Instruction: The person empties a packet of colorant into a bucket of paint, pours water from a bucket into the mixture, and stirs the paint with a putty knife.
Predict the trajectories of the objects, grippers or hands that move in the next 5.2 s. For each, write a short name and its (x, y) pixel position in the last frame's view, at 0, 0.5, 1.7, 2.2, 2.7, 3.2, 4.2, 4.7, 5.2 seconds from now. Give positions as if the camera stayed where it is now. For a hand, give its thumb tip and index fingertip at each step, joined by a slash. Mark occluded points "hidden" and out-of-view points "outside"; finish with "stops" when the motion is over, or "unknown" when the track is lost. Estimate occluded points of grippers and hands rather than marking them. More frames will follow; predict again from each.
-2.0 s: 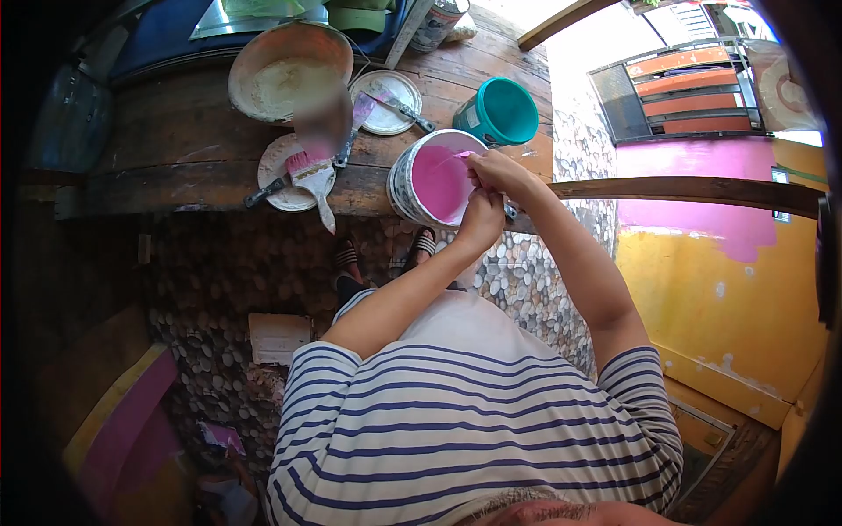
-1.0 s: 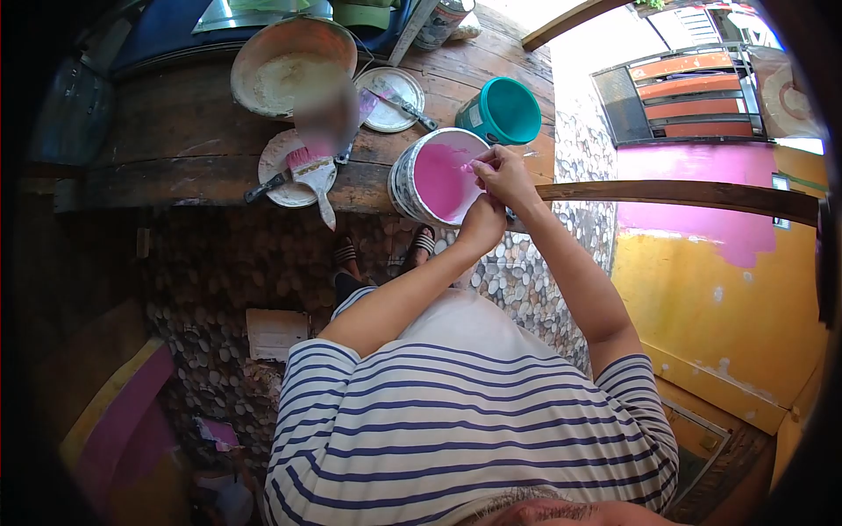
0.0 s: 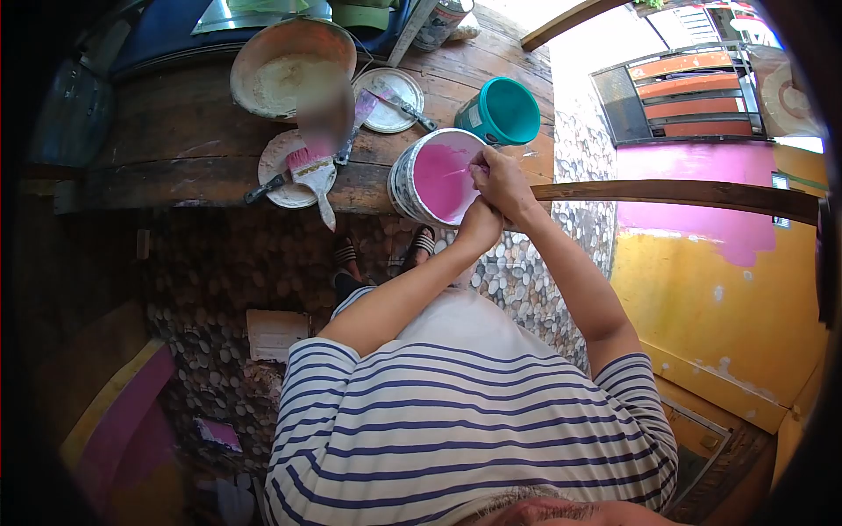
plastic packet of pink colorant: (479, 175) (481, 171) (469, 172) (484, 181) (469, 178) (470, 182) (485, 192) (487, 192) (492, 184)
left hand: (505, 199)/(501, 202) (496, 188)/(496, 202) (484, 182)/(495, 183) (469, 183)/(478, 189) (469, 184)/(463, 186) (461, 189)/(451, 191) (477, 211)/(472, 193) (475, 183)/(472, 173) (491, 180)/(485, 170)
right hand: (474, 167)/(476, 162) (474, 166)/(477, 161) (482, 176)/(489, 182) (494, 167)/(501, 172) (492, 173)/(489, 165) (503, 167)/(500, 168) (503, 201)/(499, 190) (499, 196)/(498, 183) (493, 185)/(496, 176)

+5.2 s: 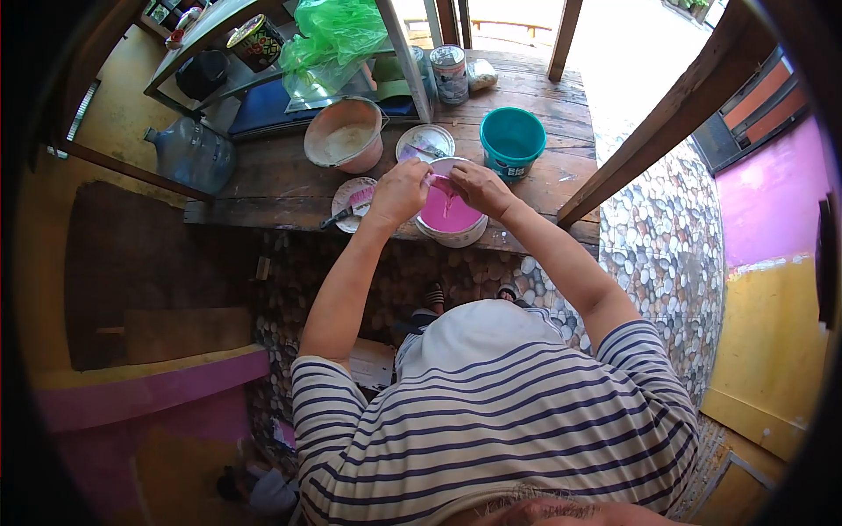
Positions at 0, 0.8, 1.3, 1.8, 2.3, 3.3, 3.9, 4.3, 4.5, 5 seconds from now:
left hand: (430, 179)/(429, 174) (426, 173)/(424, 169) (433, 183)/(429, 171) (448, 197)/(437, 189) (443, 194)/(433, 188) (446, 205)/(434, 200) (438, 196)/(431, 204) (443, 198)/(447, 204) stops
right hand: (448, 187)/(452, 180) (460, 195)/(452, 172) (442, 182)/(439, 174) (459, 191)/(454, 186) (447, 200)/(443, 190) (454, 198)/(452, 196) (447, 193)/(443, 188) (453, 196)/(451, 186) stops

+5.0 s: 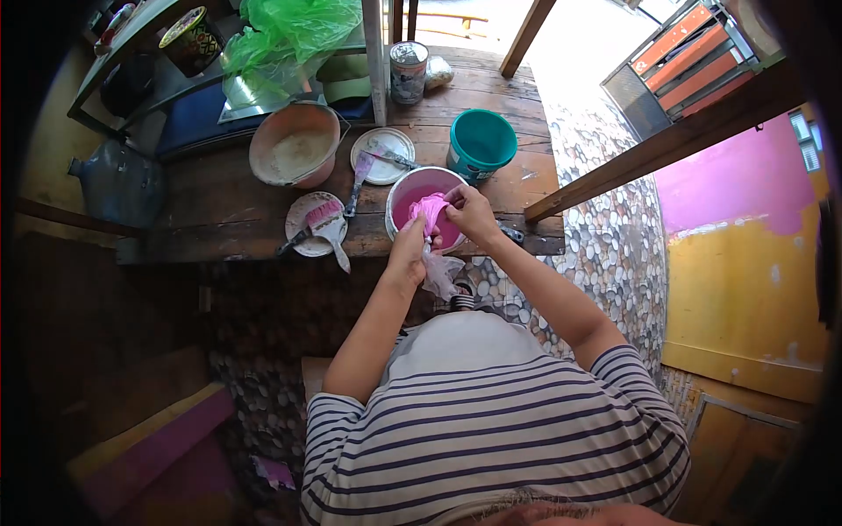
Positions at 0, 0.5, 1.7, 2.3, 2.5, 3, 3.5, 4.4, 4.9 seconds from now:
left hand: (427, 215)/(434, 221) (433, 215)/(439, 207) (443, 213)/(428, 203) (441, 209)/(449, 213) (449, 212)/(455, 216) (456, 222)/(458, 219) (463, 221)/(460, 216) (454, 223)/(452, 223) (456, 221)/(454, 223)
right hand: (445, 208)/(448, 200) (449, 206)/(449, 203) (445, 207)/(449, 203) (453, 204)/(459, 198) (441, 208)/(446, 216) (438, 213)/(436, 228) (440, 211)/(437, 221) (436, 201)/(435, 202) (425, 190)/(425, 195)

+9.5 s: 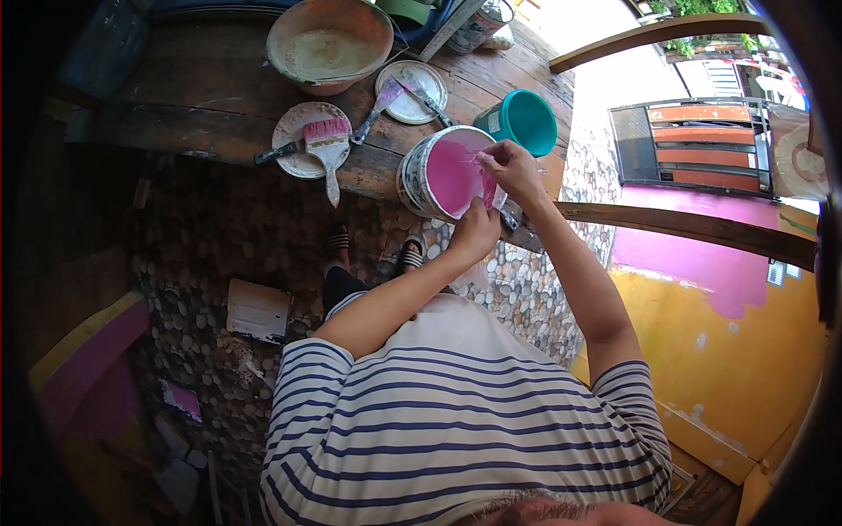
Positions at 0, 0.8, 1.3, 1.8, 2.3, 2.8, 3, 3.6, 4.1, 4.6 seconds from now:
plastic packet of pink colorant: (488, 185) (484, 184) (478, 179) (475, 173) (478, 169) (481, 168) (483, 174) (482, 178) stops
left hand: (490, 207)/(482, 208) (490, 193)/(494, 203) (477, 182)/(492, 196) (477, 174)/(492, 186) (481, 177)/(486, 186) (481, 179)/(488, 184) (482, 182)/(486, 184) (485, 188)/(484, 189) (489, 194)/(491, 192) (488, 194)/(489, 194)
right hand: (483, 156)/(487, 156) (491, 168)/(490, 169) (485, 177)/(482, 171) (486, 176)/(479, 177) (490, 173)/(488, 170) (488, 175)/(476, 184) (488, 177)/(478, 186) (478, 165)/(472, 169) (484, 158)/(479, 167) (483, 163)/(476, 173)

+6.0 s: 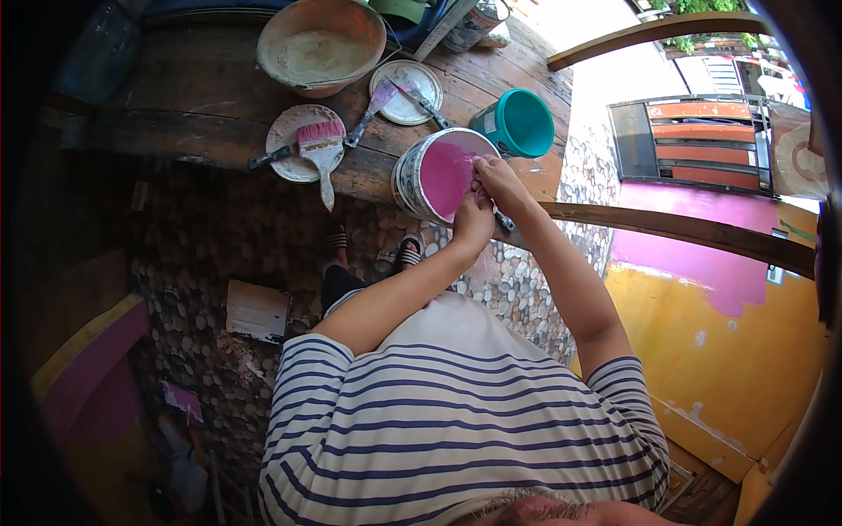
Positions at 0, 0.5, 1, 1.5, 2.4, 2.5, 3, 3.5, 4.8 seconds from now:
plastic packet of pink colorant: (478, 185) (477, 183) (478, 184) (480, 183) (478, 189) (468, 184) (410, 119) (404, 95) (442, 108)
left hand: (482, 190)/(487, 199) (480, 190)/(488, 199) (484, 191)/(491, 203) (477, 193)/(486, 201) (473, 205)/(468, 191) (467, 201)/(462, 187) (399, 135)/(395, 121) (398, 109)/(391, 93) (417, 176)/(412, 172)
right hand: (473, 158)/(469, 170) (475, 158)/(475, 169) (477, 163)/(481, 175) (479, 166)/(484, 164) (495, 172)/(490, 168) (497, 172)/(493, 166) (352, 263)/(366, 242) (243, 247)/(251, 238) (546, 154)/(543, 151)

